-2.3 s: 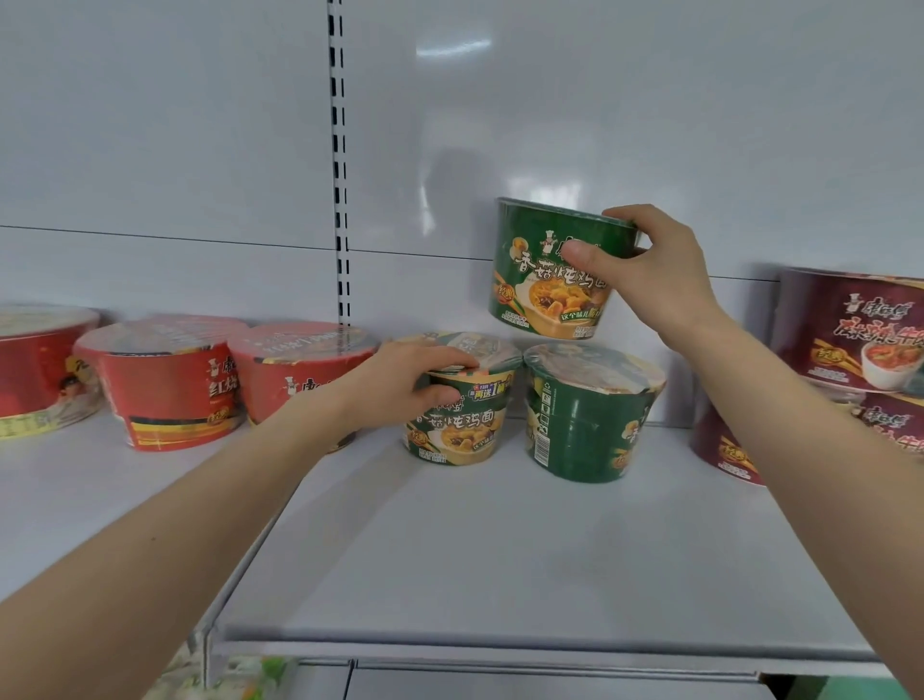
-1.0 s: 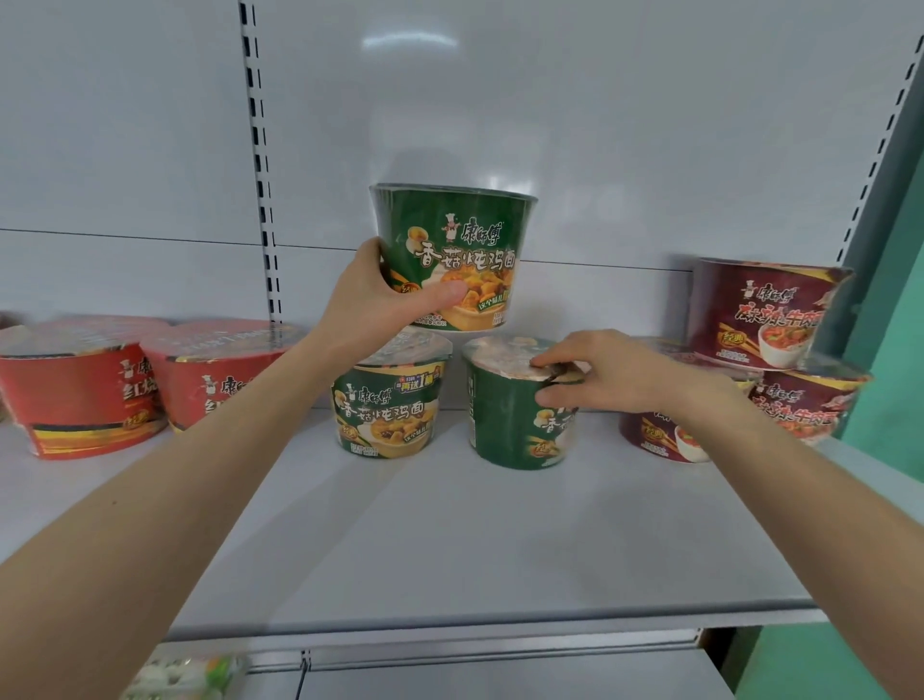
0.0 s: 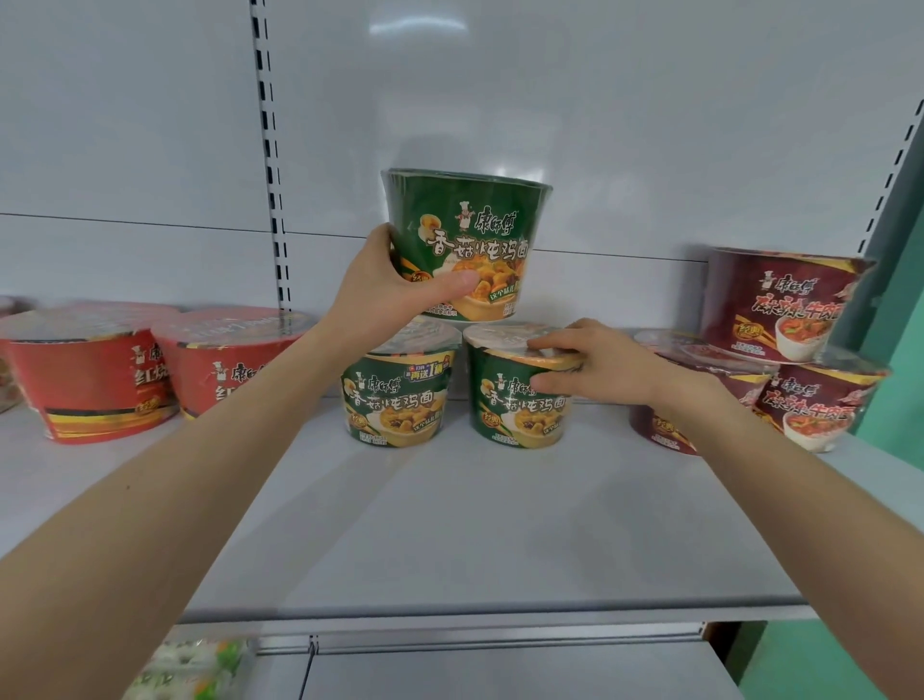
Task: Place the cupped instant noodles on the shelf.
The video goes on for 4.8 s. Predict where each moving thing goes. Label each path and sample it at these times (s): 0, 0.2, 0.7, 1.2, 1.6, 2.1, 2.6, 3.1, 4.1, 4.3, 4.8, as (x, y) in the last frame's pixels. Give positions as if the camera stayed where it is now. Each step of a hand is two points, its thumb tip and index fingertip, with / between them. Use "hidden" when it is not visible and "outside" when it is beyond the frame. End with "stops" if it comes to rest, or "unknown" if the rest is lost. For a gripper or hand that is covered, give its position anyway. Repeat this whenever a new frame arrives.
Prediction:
green noodle cup: (465, 245) (469, 244) (465, 246) (466, 249) (478, 247) (491, 261) (472, 290) stops
left hand: (472, 272)/(427, 232) (475, 270)/(428, 230) (472, 272)/(426, 231) (475, 277)/(429, 234) (491, 282)/(449, 254) (497, 509)/(465, 459) (481, 514)/(463, 470) (483, 511)/(467, 460) (115, 480)/(138, 453) (69, 496)/(94, 471) (4, 507)/(80, 497)
right hand: (531, 380)/(522, 338) (541, 381)/(529, 340) (554, 382)/(533, 344) (569, 360)/(544, 314) (538, 195)/(528, 175) (534, 226)/(544, 203) (513, 258)/(513, 231) (543, 247)/(558, 217) (181, 276)/(202, 263) (153, 288)/(183, 272) (230, 363)/(228, 331)

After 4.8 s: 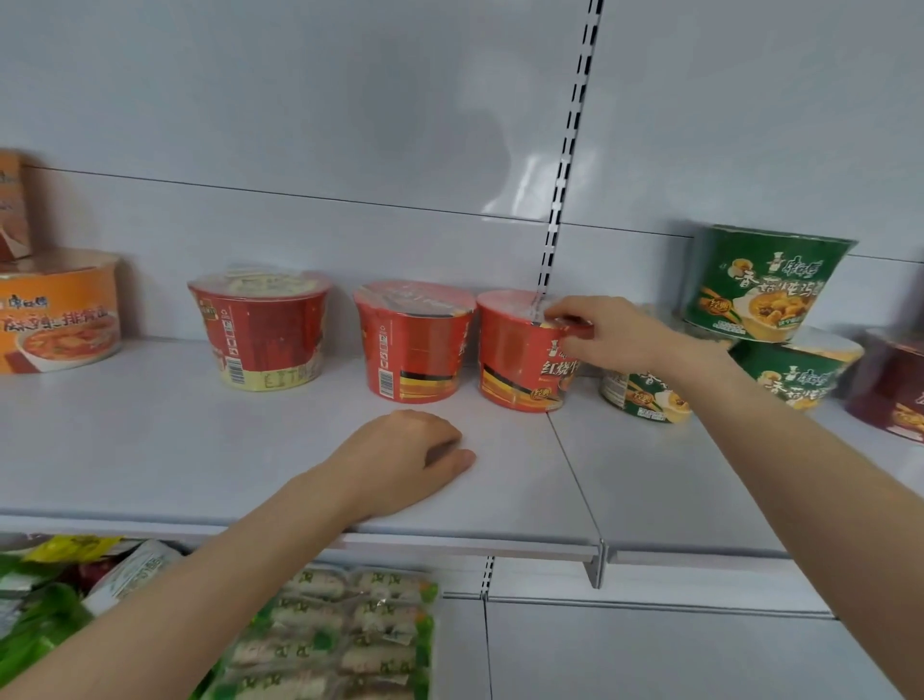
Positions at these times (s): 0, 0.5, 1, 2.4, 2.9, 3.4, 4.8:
left hand: (476, 450)/(448, 447) (479, 453)/(467, 437) (479, 453)/(467, 435) (474, 324)/(455, 299) (401, 331)/(423, 310) (407, 324)/(436, 308) (442, 313)/(442, 303)
right hand: (561, 341)/(542, 312) (548, 340)/(530, 311) (544, 341)/(526, 312) (515, 416)/(504, 393) (501, 478)/(485, 443) stops

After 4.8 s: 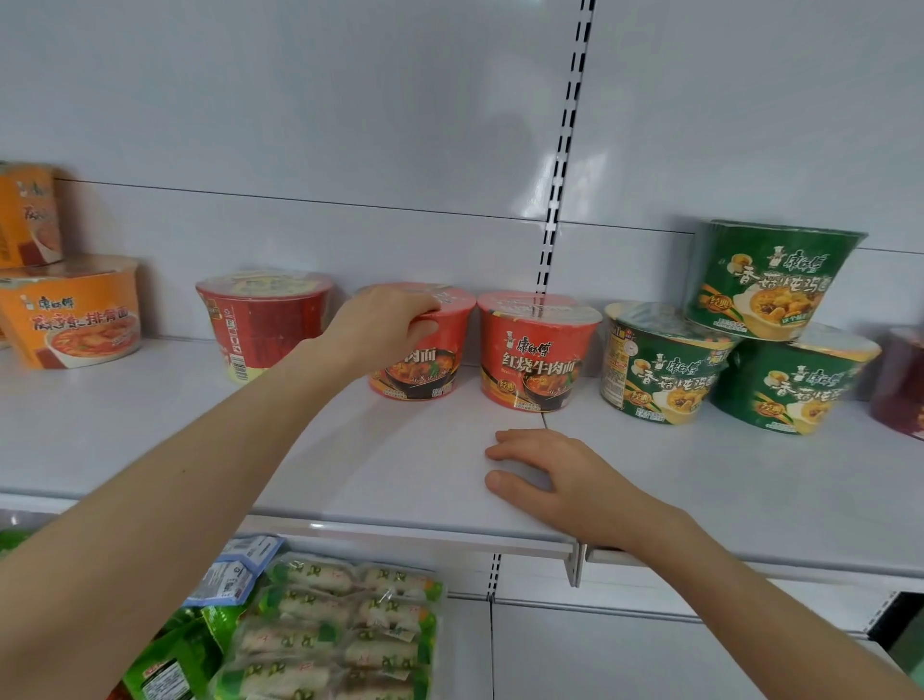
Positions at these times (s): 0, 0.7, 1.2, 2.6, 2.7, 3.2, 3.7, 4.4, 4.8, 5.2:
red and cream noodle cup: (266, 325) (266, 325) (266, 325) (250, 328) (251, 327) (245, 327) (248, 326) (257, 327) stops
left hand: (433, 312)/(435, 302) (433, 360)/(414, 358) (341, 429)/(315, 454) (147, 404)/(157, 412) (148, 406)/(155, 414) (146, 405)/(160, 411) (148, 405)/(164, 410) (77, 383)/(104, 379) outside outside
right hand: (483, 471)/(475, 440) (484, 471)/(474, 440) (372, 380)/(370, 366) (236, 304)/(231, 286) (250, 303)/(236, 283) (224, 301)/(236, 293) (227, 301)/(238, 290) (117, 265)/(131, 257) outside outside

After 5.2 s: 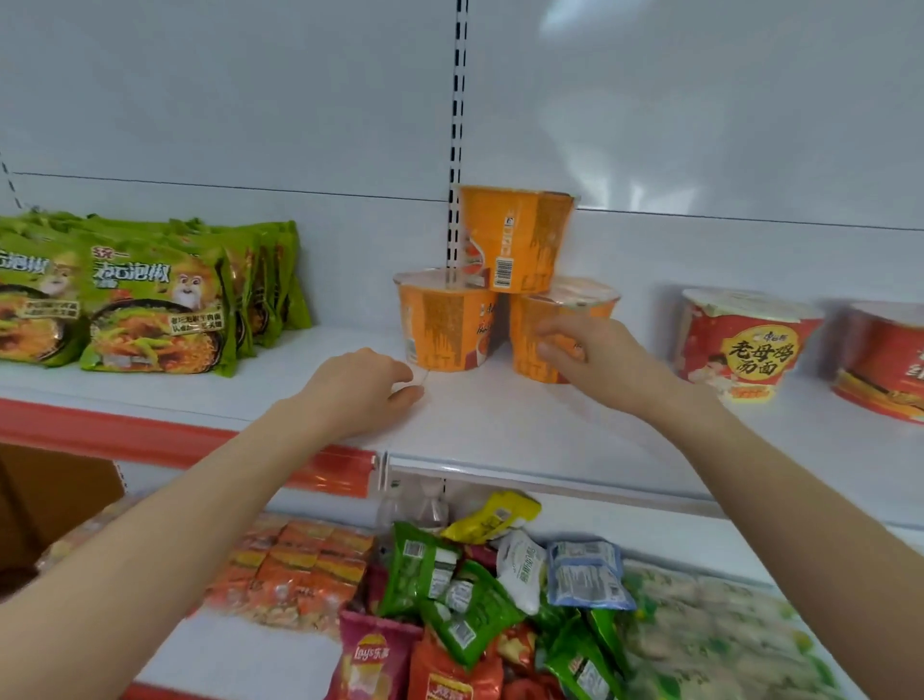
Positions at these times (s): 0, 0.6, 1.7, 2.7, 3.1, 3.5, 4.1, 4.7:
orange noodle cup: (514, 240) (513, 241) (521, 219) (505, 218) (473, 217) (472, 214) (476, 207) (479, 211)
left hand: (423, 381)/(404, 382) (437, 373)/(422, 365) (437, 307)/(456, 280) (517, 220)/(479, 186) (485, 213)/(445, 180) (485, 209)/(443, 174) stops
right hand: (543, 341)/(531, 331) (532, 219)/(545, 185) (524, 196)/(538, 167) (519, 189)/(526, 152) (609, 313)/(586, 289) (577, 320)/(574, 301) (559, 315)/(553, 285) (563, 317)/(551, 290)

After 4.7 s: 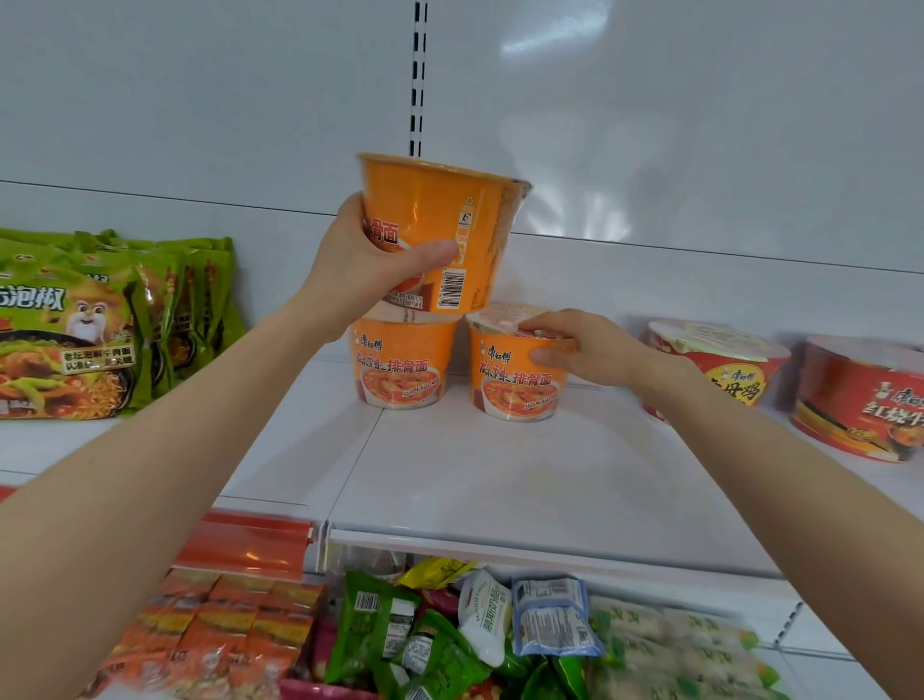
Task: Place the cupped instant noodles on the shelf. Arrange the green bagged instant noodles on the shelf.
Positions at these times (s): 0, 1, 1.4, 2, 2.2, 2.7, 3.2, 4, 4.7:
orange noodle cup: (439, 235) (447, 249) (454, 256) (464, 250) (481, 240) (474, 268) (471, 268) (486, 264) (486, 264)
left hand: (449, 236)/(396, 192) (449, 248)/(406, 208) (512, 257)/(399, 207) (496, 278)/(416, 231) (490, 332)/(425, 295) (496, 474)/(439, 440) (498, 474)/(441, 446) (360, 466)/(327, 501) unknown
right hand: (530, 351)/(516, 321) (565, 284)/(551, 240) (464, 182)/(479, 162) (475, 201)/(494, 184) (485, 197)/(512, 183) (475, 231)/(502, 207) (471, 232)/(501, 204) (294, 262)/(288, 260) outside

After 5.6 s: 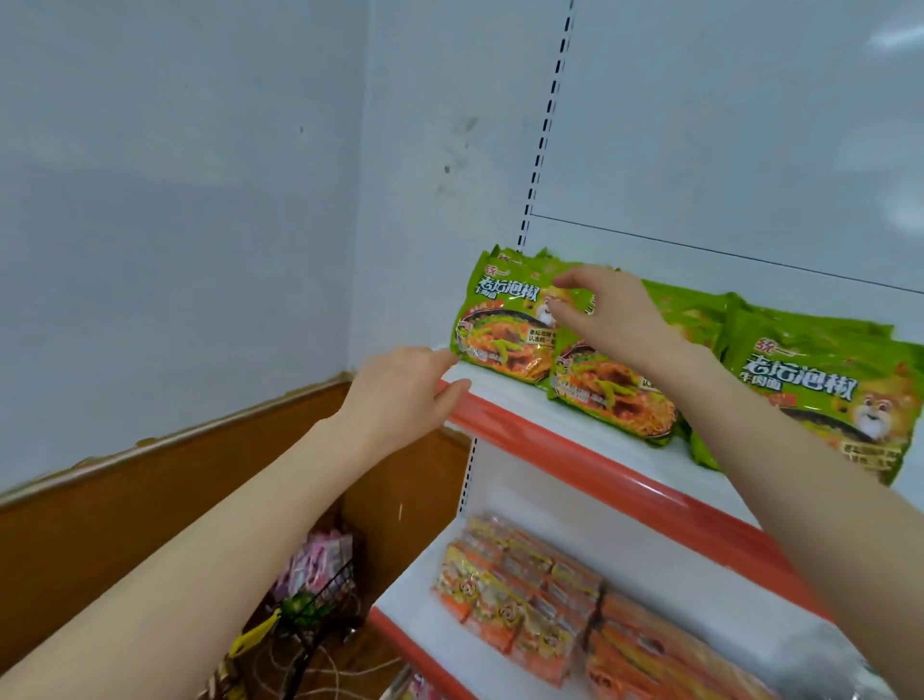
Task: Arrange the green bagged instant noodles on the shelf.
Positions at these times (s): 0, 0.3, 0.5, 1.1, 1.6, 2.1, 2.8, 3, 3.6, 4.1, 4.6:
green noodle bag: (624, 368) (624, 368) (624, 368) (624, 368) (624, 368) (630, 351) (636, 348) stops
green noodle bag: (816, 411) (816, 411) (816, 411) (816, 411) (816, 411) (816, 411) (816, 411) (816, 411) (795, 406) (800, 403) (802, 402)
left hand: (470, 370)/(456, 351) (462, 336)/(442, 297) (482, 342)/(462, 300) (497, 348)/(496, 277) (508, 347)/(491, 256) (576, 380)/(576, 293) (601, 390)/(605, 298) (603, 389)/(603, 301) (634, 395)/(672, 333) (711, 441)/(748, 366) (754, 449)/(736, 384)
right hand: (551, 299)/(549, 278) (518, 343)/(530, 301) (512, 347)/(528, 292) (536, 348)/(530, 296) (537, 325)/(547, 281) (611, 421)/(610, 346) (626, 395)/(614, 333) (636, 399)/(634, 342) (740, 451)/(753, 360) (774, 425)/(847, 342) (841, 361)/(898, 322)

